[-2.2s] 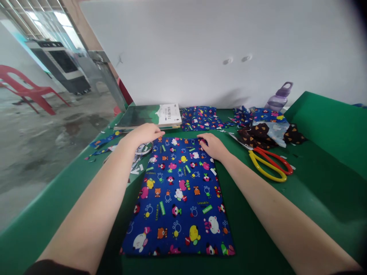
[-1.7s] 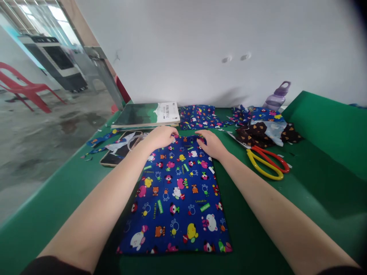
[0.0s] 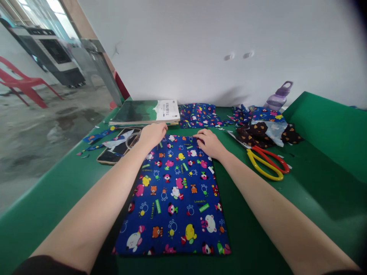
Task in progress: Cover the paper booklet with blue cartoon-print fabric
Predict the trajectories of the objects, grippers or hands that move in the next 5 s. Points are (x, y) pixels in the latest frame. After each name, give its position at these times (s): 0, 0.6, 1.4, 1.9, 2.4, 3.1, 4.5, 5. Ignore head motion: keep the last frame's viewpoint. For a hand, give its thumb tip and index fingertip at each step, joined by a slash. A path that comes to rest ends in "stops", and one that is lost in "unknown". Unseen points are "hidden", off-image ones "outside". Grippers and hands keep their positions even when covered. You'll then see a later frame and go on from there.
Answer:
left hand: (164, 128)/(167, 129) (160, 129)/(161, 130) (179, 139)/(180, 138) (180, 136)/(179, 137) (184, 135)/(180, 138) (185, 137)/(183, 137) (188, 139)/(184, 138) (188, 139)/(185, 138)
right hand: (198, 140)/(193, 137) (193, 142)/(188, 140) (194, 142)/(189, 140) (194, 143)/(190, 140) (191, 146)/(188, 138) (191, 147)/(188, 137) stops

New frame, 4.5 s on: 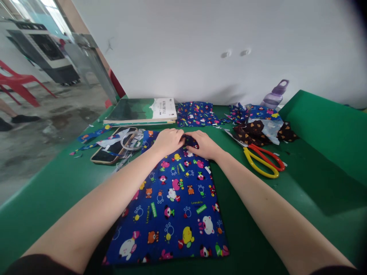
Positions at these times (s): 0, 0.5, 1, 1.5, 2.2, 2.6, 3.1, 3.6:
left hand: (185, 138)/(181, 137) (185, 137)/(181, 137) (184, 137)/(180, 138) (180, 135)/(176, 133) (176, 135)/(175, 136) (176, 135)/(175, 136) (186, 137)/(188, 135) outside/(210, 218)
right hand: (188, 147)/(184, 136) (189, 147)/(184, 135) (188, 147)/(184, 135) (188, 146)/(185, 133) (212, 141)/(207, 135) (256, 156)/(258, 149) (254, 160)/(261, 157) (258, 157)/(262, 156)

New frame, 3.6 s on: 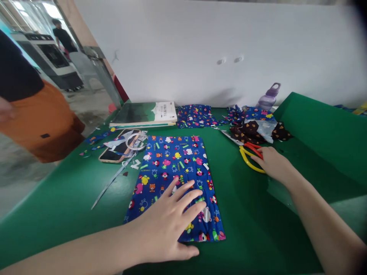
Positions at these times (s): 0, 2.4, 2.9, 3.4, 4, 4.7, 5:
booklet covered in blue cartoon-print fabric: (172, 184) (162, 162) stops
scissors with red and yellow handles: (248, 150) (236, 149) (237, 149) (239, 147) (242, 144) (234, 151) (234, 151)
left hand: (200, 255)/(208, 207) (137, 144)/(137, 146) (141, 145)/(145, 144) (141, 142)/(155, 152) (161, 170)/(170, 171) (165, 171)/(168, 165) (165, 170)/(169, 164)
right hand: (253, 155)/(257, 154) (236, 158)/(241, 154) (237, 157)/(241, 154) unknown

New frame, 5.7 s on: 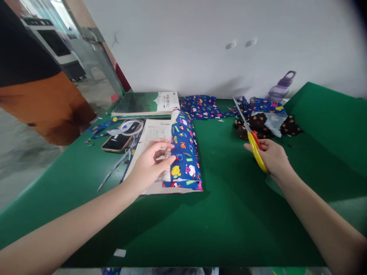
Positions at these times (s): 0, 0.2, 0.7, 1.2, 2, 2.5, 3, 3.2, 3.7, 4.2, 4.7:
booklet covered in blue cartoon-print fabric: (164, 153) (165, 152) (186, 153) (181, 152) (186, 154) (191, 154) (196, 155) (198, 155) (198, 155) (200, 154) (195, 156)
scissors with red and yellow handles: (251, 136) (251, 135) (254, 138) (248, 142) (261, 139) (274, 141) (277, 135) (257, 141) stops
left hand: (175, 155)/(175, 149) (177, 153)/(173, 146) (208, 167)/(212, 157) (209, 194)/(213, 166) (231, 179)/(229, 183) (223, 196)/(226, 184) (137, 167)/(133, 162) (133, 169)/(131, 161) (135, 168)/(135, 163) (139, 154)/(144, 150) (140, 154)/(141, 145)
right hand: (243, 148)/(252, 144) (243, 148)/(251, 144) (245, 146)/(248, 148) (243, 149)/(236, 153) (245, 144)/(242, 149) (247, 151)/(259, 152) (253, 152)/(267, 148) (258, 154)/(265, 150) stops

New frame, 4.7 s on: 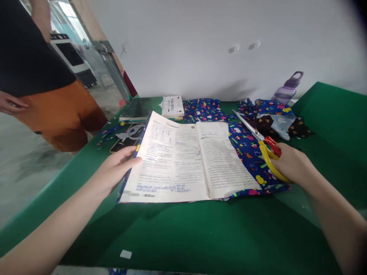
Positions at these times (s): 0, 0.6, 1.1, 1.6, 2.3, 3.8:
booklet covered in blue cartoon-print fabric: (200, 160) (175, 171) (169, 172) (169, 172) (168, 172) (168, 169)
scissors with red and yellow handles: (264, 144) (245, 152) (244, 150) (245, 149) (247, 148) (251, 151)
left hand: (144, 158)/(145, 148) (112, 166)/(111, 158) (108, 162)/(103, 154) (175, 209)/(185, 189) (214, 201)/(213, 205) (213, 198)/(219, 198)
right hand: (266, 158)/(272, 154) (243, 166)/(249, 163) (244, 160)/(247, 156) unknown

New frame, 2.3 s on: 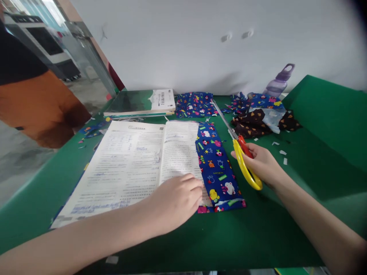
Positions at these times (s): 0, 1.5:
left hand: (202, 198)/(203, 201) (202, 194)/(209, 194)
right hand: (232, 155)/(241, 156) (241, 158)/(247, 154)

